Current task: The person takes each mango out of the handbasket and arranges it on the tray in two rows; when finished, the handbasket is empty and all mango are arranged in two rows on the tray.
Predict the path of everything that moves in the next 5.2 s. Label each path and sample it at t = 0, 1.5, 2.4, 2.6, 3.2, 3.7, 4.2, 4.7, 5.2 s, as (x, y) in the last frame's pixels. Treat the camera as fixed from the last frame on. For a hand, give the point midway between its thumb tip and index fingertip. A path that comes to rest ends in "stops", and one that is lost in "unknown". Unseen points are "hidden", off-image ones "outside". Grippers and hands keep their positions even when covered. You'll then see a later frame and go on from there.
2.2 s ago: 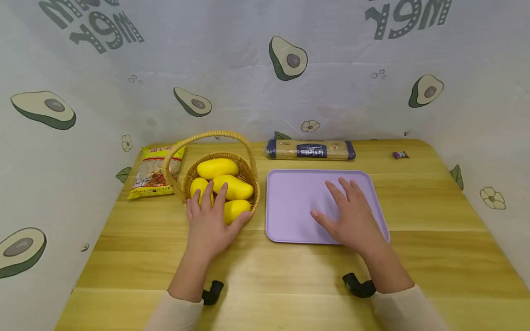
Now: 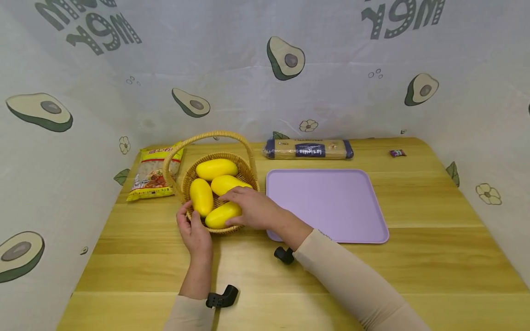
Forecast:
yellow mango: (224, 216) (223, 205) (242, 192) (242, 201) (260, 227) (284, 202) (284, 172) (280, 172) (281, 175)
right hand: (230, 213) (232, 204) (250, 193) (250, 201) (268, 214) (297, 190) (294, 159) (290, 156) (292, 159)

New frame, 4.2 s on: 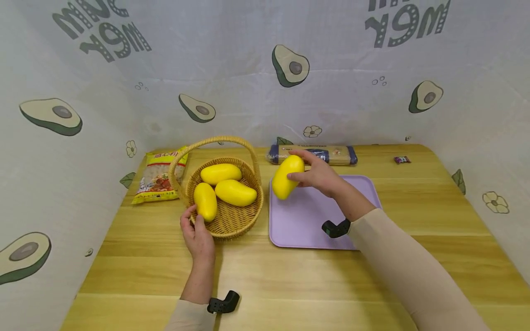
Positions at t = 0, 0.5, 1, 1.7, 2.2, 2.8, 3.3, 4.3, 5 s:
yellow mango: (287, 177) (283, 177) (284, 180) (281, 183) stops
right hand: (297, 164) (293, 160) (295, 164) (292, 169) (293, 169) (295, 168) (294, 171) (296, 166) (253, 210)

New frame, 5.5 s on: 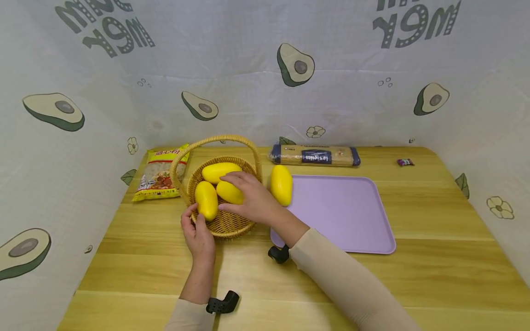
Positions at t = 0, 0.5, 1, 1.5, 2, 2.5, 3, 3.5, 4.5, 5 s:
yellow mango with green tip: (231, 192) (229, 191) (229, 191) (229, 191) (229, 191) (229, 191) (226, 185) (225, 210) (303, 197) (336, 175)
right hand: (229, 193) (230, 191) (232, 193) (233, 194) (234, 194) (234, 192) (229, 184) (229, 210) (307, 192) (345, 163)

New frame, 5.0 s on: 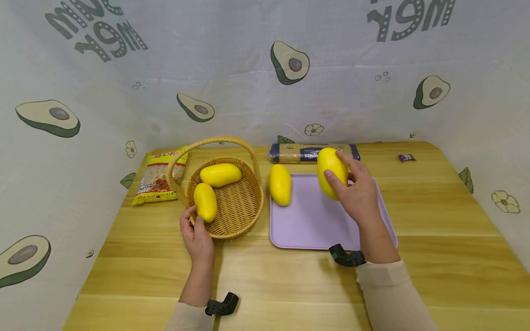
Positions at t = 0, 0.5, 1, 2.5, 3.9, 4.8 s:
yellow mango with green tip: (333, 173) (342, 174) (344, 182) stops
right hand: (342, 161) (352, 166) (354, 174) (356, 176) (340, 174) (265, 230)

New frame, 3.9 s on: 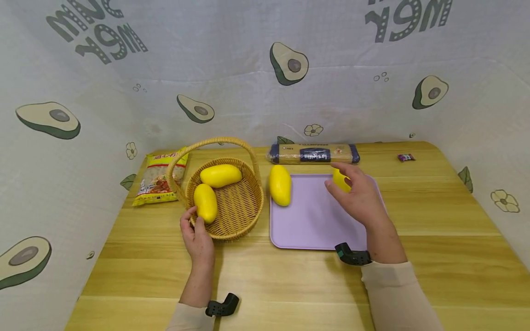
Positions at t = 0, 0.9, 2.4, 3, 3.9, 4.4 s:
right hand: (339, 174) (265, 230) (206, 186) (206, 193) (207, 196) (209, 197)

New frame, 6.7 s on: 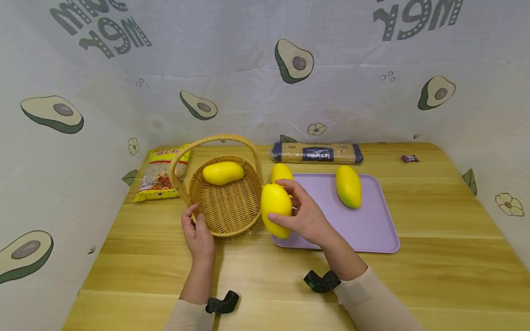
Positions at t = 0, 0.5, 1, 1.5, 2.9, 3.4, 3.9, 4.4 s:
yellow mango: (277, 211) (283, 216) (286, 223) stops
right hand: (281, 200) (292, 203) (295, 209) (293, 211) (298, 207) (301, 207) (258, 230) (222, 195)

